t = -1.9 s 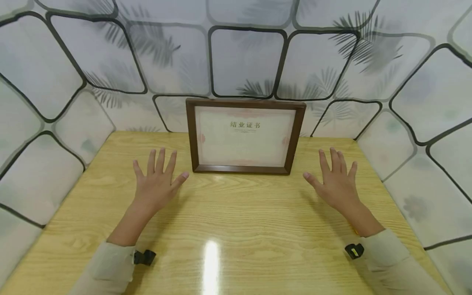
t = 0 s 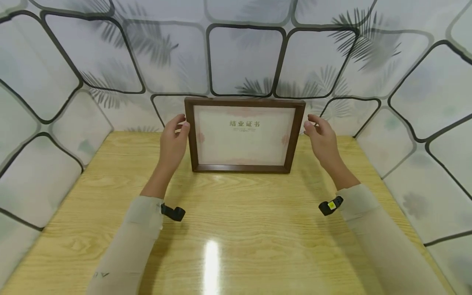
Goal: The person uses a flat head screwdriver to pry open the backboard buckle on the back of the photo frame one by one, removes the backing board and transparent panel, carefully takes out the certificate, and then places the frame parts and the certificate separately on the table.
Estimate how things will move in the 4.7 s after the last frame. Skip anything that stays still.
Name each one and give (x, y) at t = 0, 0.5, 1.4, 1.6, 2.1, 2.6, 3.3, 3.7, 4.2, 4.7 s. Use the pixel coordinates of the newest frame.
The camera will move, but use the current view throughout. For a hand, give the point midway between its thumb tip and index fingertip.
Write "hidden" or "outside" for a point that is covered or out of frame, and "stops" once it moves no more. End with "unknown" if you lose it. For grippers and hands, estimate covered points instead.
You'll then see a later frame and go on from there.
brown wooden photo frame: (243, 136) (244, 137) (244, 140) (244, 142) (244, 148) (244, 154) (244, 162) (248, 165) (247, 166) (246, 168)
left hand: (186, 118) (187, 101) (183, 106) (181, 110) (178, 123) (175, 138) (173, 156) (179, 167) (184, 176) (189, 183)
right hand: (306, 119) (304, 105) (308, 112) (310, 116) (314, 128) (318, 142) (321, 157) (319, 166) (314, 176) (311, 182)

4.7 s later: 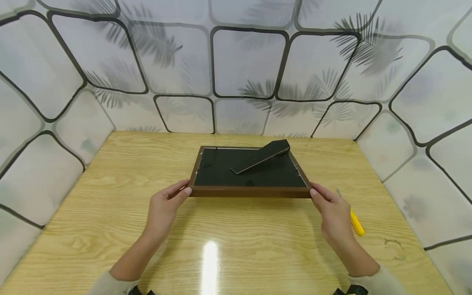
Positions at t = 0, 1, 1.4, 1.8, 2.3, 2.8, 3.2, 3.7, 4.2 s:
left hand: (191, 184) (194, 190) (195, 191) (195, 191) (194, 194) (194, 192) (191, 183) stops
right hand: (312, 184) (303, 191) (300, 192) (300, 191) (296, 170) (294, 174) (296, 185) (301, 179) (301, 155)

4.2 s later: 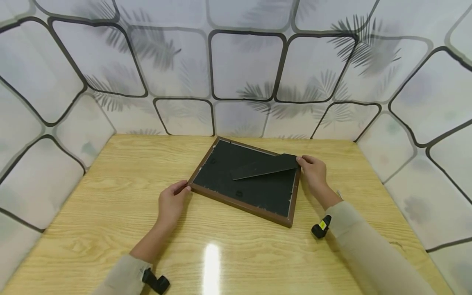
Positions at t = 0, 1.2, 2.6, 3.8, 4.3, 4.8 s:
left hand: (189, 183) (194, 166) (209, 185) (214, 167) (216, 165) (214, 169)
right hand: (300, 156) (305, 181) (285, 171) (286, 191) stops

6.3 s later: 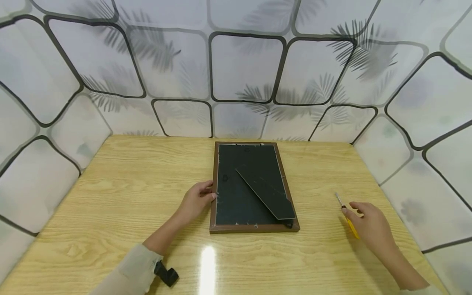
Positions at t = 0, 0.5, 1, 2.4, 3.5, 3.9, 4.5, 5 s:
yellow-handled flat head screwdriver: (348, 219) (348, 217) (348, 216) (307, 182) (261, 159) (253, 155) (247, 155) (244, 154)
left hand: (215, 187) (214, 188) (214, 188) (213, 184) (214, 175) stops
right hand: (344, 207) (347, 215) (347, 219) (310, 188) (266, 163) (257, 158) (251, 155) (248, 154)

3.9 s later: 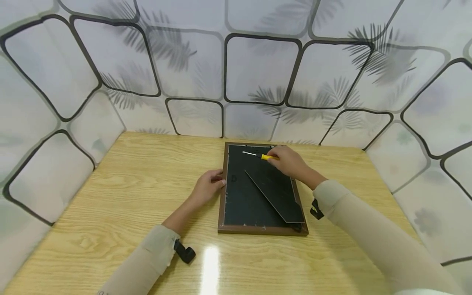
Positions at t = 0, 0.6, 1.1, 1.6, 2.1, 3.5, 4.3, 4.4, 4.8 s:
yellow-handled flat head screwdriver: (263, 157) (257, 156) (254, 155) (252, 153) (249, 153) (246, 153) (246, 146) (246, 146) (243, 142)
right hand: (267, 159) (261, 156) (258, 155) (256, 153) (253, 154) (250, 152) (247, 146) (247, 145) (243, 142)

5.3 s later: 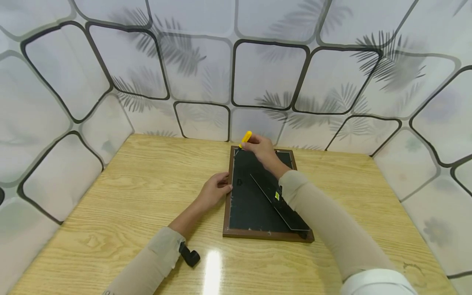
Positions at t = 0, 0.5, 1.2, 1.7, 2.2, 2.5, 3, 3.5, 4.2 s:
yellow-handled flat head screwdriver: (244, 142) (239, 139) (234, 138) (243, 141) (247, 140) (248, 142) (252, 150) (259, 158) (265, 170)
right hand: (243, 141) (237, 139) (233, 139) (242, 140) (248, 136) (249, 136) (256, 143) (263, 154) (270, 169)

